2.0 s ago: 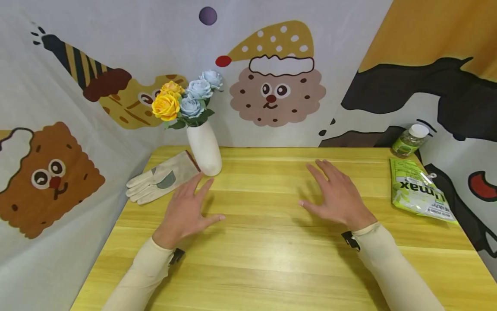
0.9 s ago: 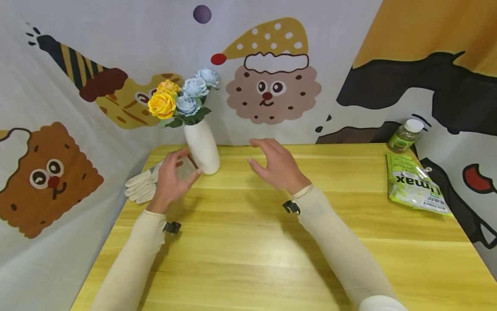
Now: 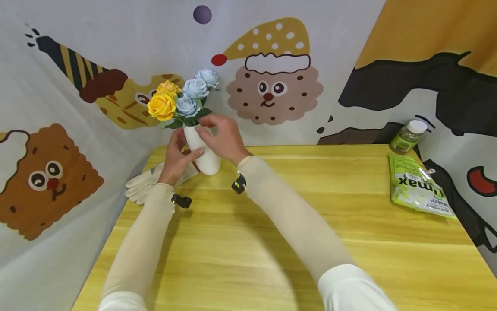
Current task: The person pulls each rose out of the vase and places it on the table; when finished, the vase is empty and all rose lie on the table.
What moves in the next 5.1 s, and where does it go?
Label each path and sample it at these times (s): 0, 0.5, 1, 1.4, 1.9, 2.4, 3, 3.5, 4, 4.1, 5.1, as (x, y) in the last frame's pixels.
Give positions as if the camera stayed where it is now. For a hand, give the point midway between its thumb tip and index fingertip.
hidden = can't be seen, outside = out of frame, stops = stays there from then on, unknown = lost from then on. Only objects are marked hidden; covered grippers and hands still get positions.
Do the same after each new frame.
light blue rose: (187, 106) (187, 107) (189, 101) (195, 96) (193, 98) (196, 79) (221, 62) (249, 57) (298, 69) (310, 75) (255, 122)
right hand: (198, 124) (193, 123) (195, 115) (196, 111) (197, 117) (197, 99) (213, 84) (233, 79) (270, 79) (280, 83) (248, 141)

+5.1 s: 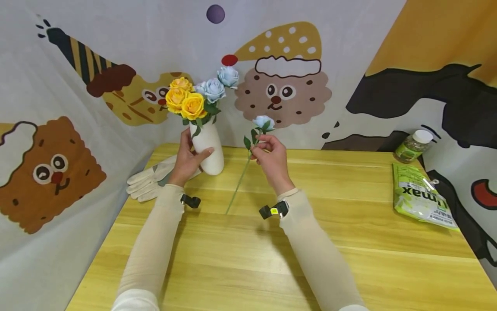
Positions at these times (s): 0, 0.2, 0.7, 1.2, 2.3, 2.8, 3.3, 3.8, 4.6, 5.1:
light blue rose: (263, 124) (251, 135) (235, 159) (232, 166) stops
light blue rose: (228, 77) (228, 77) (228, 77) (228, 77) (228, 77) (228, 77) (233, 67) (255, 59) (235, 50) (242, 71)
right hand: (255, 143) (245, 153) (233, 175) (232, 181) (225, 134) (215, 116) (216, 107) (227, 97) (215, 96) (213, 104)

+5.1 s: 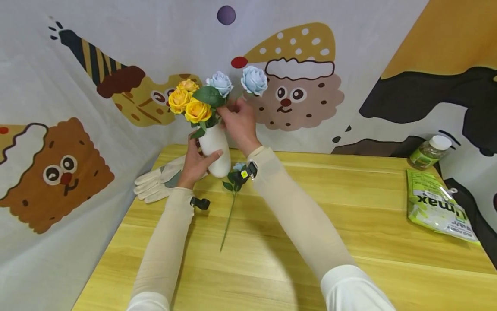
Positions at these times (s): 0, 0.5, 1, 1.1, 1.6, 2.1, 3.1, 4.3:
light blue rose: (254, 81) (253, 71) (262, 56) (267, 55) (301, 64) (325, 90) (294, 126) (258, 171)
right hand: (221, 107) (221, 101) (231, 94) (234, 92) (253, 90) (272, 103) (267, 148) (254, 197)

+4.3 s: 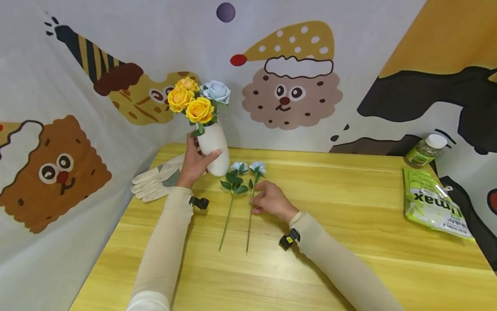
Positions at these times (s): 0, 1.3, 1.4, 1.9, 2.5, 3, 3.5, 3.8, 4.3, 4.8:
light blue rose: (217, 92) (217, 92) (217, 92) (217, 92) (215, 96) (227, 85) (263, 82) (283, 83) (308, 94) (329, 117)
right hand: (253, 195) (251, 152) (250, 147) (231, 120) (216, 118) (218, 102) (239, 98) (254, 93) (277, 99) (298, 115)

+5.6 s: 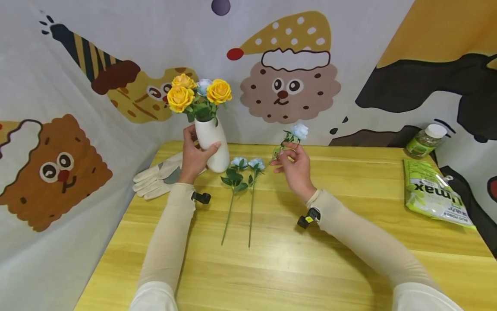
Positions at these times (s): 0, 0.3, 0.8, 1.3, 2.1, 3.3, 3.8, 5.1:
light blue rose: (298, 132) (286, 139) (278, 152) (273, 163) stops
right hand: (282, 148) (276, 156) (274, 169) (273, 180) (275, 177) (253, 144) (235, 121) (216, 108)

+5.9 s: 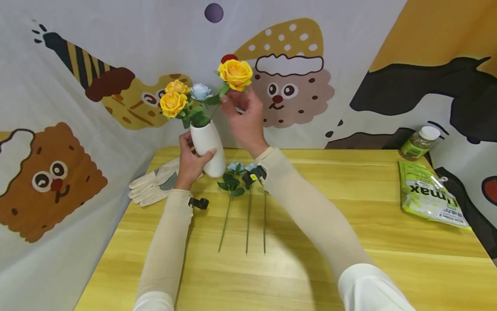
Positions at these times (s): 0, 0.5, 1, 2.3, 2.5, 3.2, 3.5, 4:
yellow rose: (235, 75) (274, 96) (308, 112) (296, 135) (291, 141) (286, 165) stops
right hand: (224, 93) (253, 101) (277, 113) (294, 153) (293, 159) (289, 182) (289, 185) (291, 181)

